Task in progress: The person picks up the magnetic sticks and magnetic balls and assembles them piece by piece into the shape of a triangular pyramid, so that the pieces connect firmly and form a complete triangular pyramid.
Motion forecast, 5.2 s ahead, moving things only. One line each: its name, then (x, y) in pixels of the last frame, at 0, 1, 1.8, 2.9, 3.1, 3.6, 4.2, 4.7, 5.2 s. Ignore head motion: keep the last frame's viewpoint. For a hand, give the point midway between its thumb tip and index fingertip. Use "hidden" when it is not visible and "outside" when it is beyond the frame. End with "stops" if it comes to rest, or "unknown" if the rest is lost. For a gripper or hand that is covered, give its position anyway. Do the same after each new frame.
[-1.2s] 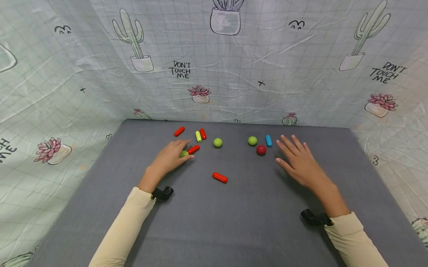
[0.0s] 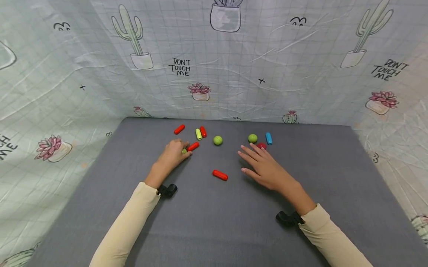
green magnetic ball: (185, 151) (195, 149) (201, 143) (221, 150) (222, 151) (223, 155) (223, 157) (223, 157) (222, 161)
red magnetic stick: (220, 175) (220, 175) (222, 167) (232, 152) (233, 153) (233, 157) stops
left hand: (188, 149) (197, 151) (203, 145) (222, 152) (224, 152) (224, 155) (225, 159) (224, 159) (206, 144)
right hand: (239, 162) (217, 175) (223, 169) (232, 153) (234, 153) (234, 157) stops

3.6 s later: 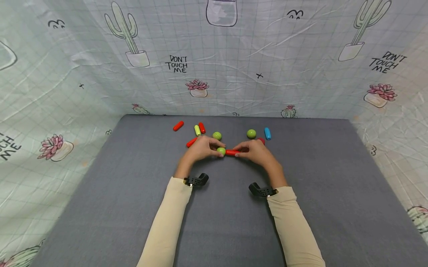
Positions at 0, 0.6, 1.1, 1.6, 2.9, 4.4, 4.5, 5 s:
red magnetic stick: (191, 142) (191, 142) (191, 142) hidden (193, 142) (209, 146) (211, 146) (213, 148)
left hand: (223, 152) (223, 156) (223, 156) (205, 141) (189, 143) (206, 142) (207, 142) (210, 143)

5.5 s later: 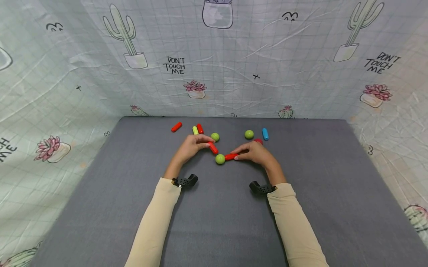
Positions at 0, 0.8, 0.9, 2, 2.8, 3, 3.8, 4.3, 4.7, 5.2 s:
red magnetic stick: (213, 148) (219, 148) (221, 148) (225, 146) stops
left hand: (211, 143) (218, 142) (221, 141) (221, 152) stops
right hand: (232, 156) (232, 157) (232, 157) (231, 153) (242, 151) (253, 147) (259, 140) (255, 141) (254, 141) (251, 145)

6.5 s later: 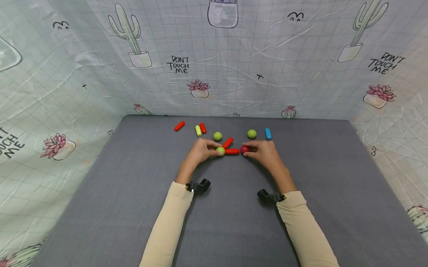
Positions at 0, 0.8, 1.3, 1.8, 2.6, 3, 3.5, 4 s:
green magnetic ball: (221, 151) (221, 151) (221, 151) (221, 152) (225, 156) (230, 162) stops
red magnetic stick: (228, 142) (228, 142) (228, 143) (227, 143) (225, 147) (227, 151) stops
left hand: (221, 151) (221, 151) (221, 151) (222, 151) (226, 158) (227, 161) (197, 135) (195, 127)

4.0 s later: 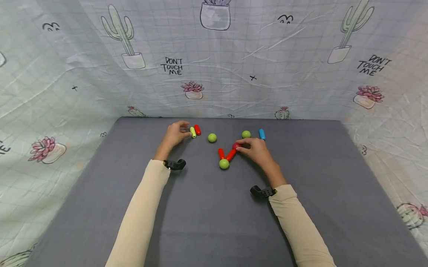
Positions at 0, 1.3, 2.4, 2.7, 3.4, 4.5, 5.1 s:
yellow-green magnetic stick: (193, 132) (193, 132) (204, 132) (209, 135) (220, 141) (224, 143) (226, 143)
left hand: (189, 128) (192, 130) (202, 132) (208, 135) (218, 140) (222, 142) (223, 143)

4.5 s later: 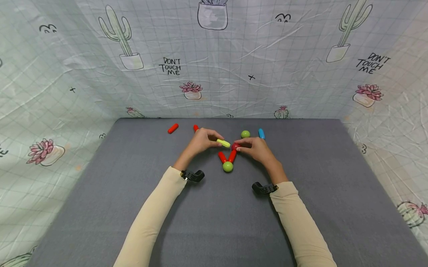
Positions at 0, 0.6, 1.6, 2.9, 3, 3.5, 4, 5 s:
green magnetic ball: (228, 167) (228, 167) (228, 167) (214, 154) (213, 153) (213, 150) stops
red magnetic stick: (233, 156) (233, 157) (232, 157) (226, 152) (225, 152) (225, 153) (224, 155) (221, 156)
red magnetic stick: (222, 157) (222, 157) (222, 157) (220, 146) (220, 144) (220, 144) stops
dark red magnetic ball: (236, 147) (236, 147) (235, 147) (236, 148) (236, 148) (235, 155) (234, 157) (229, 164)
yellow-green magnetic stick: (223, 143) (225, 143) (225, 145) (231, 140) (231, 142) (233, 146) (232, 149) (230, 153)
left hand: (221, 143) (222, 143) (223, 145) (215, 153) (215, 152) (215, 149) stops
right hand: (235, 146) (235, 146) (234, 146) (234, 148) (233, 148) (232, 156) (231, 159) (246, 134)

